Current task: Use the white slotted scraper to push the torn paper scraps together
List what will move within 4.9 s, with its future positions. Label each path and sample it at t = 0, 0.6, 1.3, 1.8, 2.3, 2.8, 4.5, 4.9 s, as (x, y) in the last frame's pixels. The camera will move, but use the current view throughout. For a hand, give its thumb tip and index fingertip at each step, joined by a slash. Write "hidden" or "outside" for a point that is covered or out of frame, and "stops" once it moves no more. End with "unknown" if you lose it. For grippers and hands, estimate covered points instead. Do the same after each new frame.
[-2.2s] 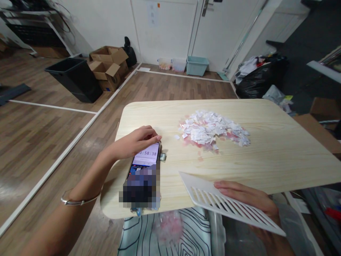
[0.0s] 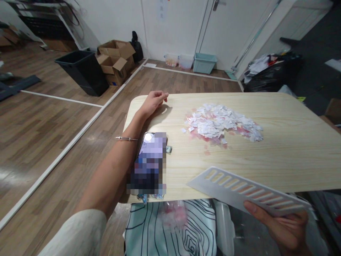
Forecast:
white slotted scraper: (245, 192) (239, 199) (235, 200) (231, 203) (226, 207) (220, 226) (229, 205) (229, 223)
right hand: (241, 197)/(244, 191) (237, 200)/(237, 194) (233, 205)/(236, 194) unknown

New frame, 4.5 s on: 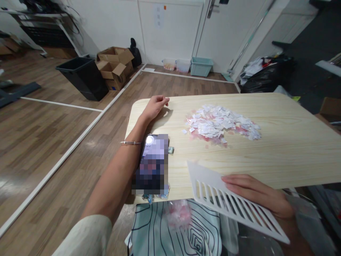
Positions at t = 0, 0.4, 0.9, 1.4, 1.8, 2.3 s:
white slotted scraper: (232, 201) (233, 218) (224, 200) (228, 220) (233, 231) (259, 190)
right hand: (237, 200)/(226, 189) (238, 213)/(223, 199) (230, 198)/(221, 187) (236, 214)/(225, 201) (246, 225)/(226, 210) (251, 198)/(245, 191)

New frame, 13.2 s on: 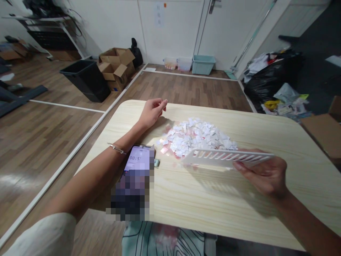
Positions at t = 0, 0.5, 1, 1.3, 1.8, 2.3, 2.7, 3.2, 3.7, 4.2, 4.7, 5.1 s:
white slotted scraper: (226, 158) (225, 164) (226, 162) (229, 163) (226, 161) (225, 166) (226, 162) (224, 163) (221, 164) (219, 166) (216, 179) (213, 192)
left hand: (171, 99)/(164, 111) (169, 106)/(162, 114) (167, 110)/(161, 119) (157, 141)/(151, 137) (140, 185)/(157, 155) (142, 176)/(158, 153) (151, 169)/(156, 151) (147, 179)/(159, 153) (144, 182)/(160, 153) (155, 170)/(158, 152) (161, 130)/(149, 135) (161, 129)/(150, 134)
right hand: (231, 162)/(234, 156) (229, 166)/(231, 160) (230, 166)/(233, 156) (230, 169)/(234, 157) (231, 167)/(236, 158) (228, 169)/(232, 158) (230, 168)/(234, 156) (229, 167)/(230, 161) (230, 168)/(232, 161) (225, 170)/(229, 164) (221, 177)/(221, 175) (220, 191)/(212, 189)

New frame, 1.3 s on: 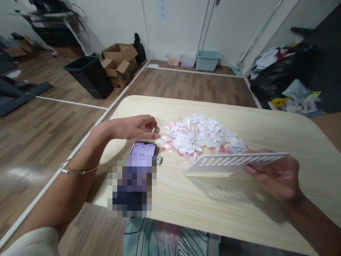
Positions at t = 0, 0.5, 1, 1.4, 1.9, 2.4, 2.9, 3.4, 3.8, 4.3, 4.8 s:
white slotted scraper: (235, 162) (233, 160) (232, 165) (233, 161) (231, 162) (228, 162) (226, 165) (222, 178) (220, 192) (220, 196) (218, 194)
left hand: (159, 137)/(153, 133) (142, 182)/(159, 151) (144, 172)/(160, 149) (153, 165)/(159, 148) (149, 176)/(162, 149) (146, 178)/(162, 150) (157, 167)/(161, 148) (163, 126)/(152, 131) stops
right hand: (236, 168)/(242, 155) (238, 166)/(245, 156) (234, 168)/(240, 156) (237, 167)/(242, 154) (236, 166)/(238, 160) (237, 167)/(241, 160) (232, 169)/(237, 162) (228, 176)/(227, 174) (227, 191)/(219, 189) (215, 196)/(209, 198) (218, 199)/(225, 215)

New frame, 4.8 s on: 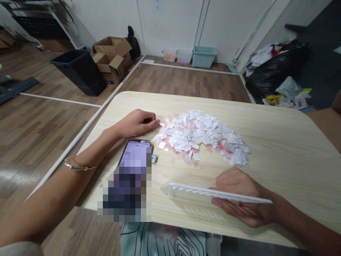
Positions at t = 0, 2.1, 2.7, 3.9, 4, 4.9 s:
white slotted scraper: (216, 193) (223, 187) (192, 226) (189, 227) (191, 227) (203, 230)
right hand: (216, 197)/(224, 214) (222, 192)/(208, 192) (202, 210)/(190, 207) (197, 210)/(186, 210) (199, 211)/(189, 211) (213, 220)/(201, 218)

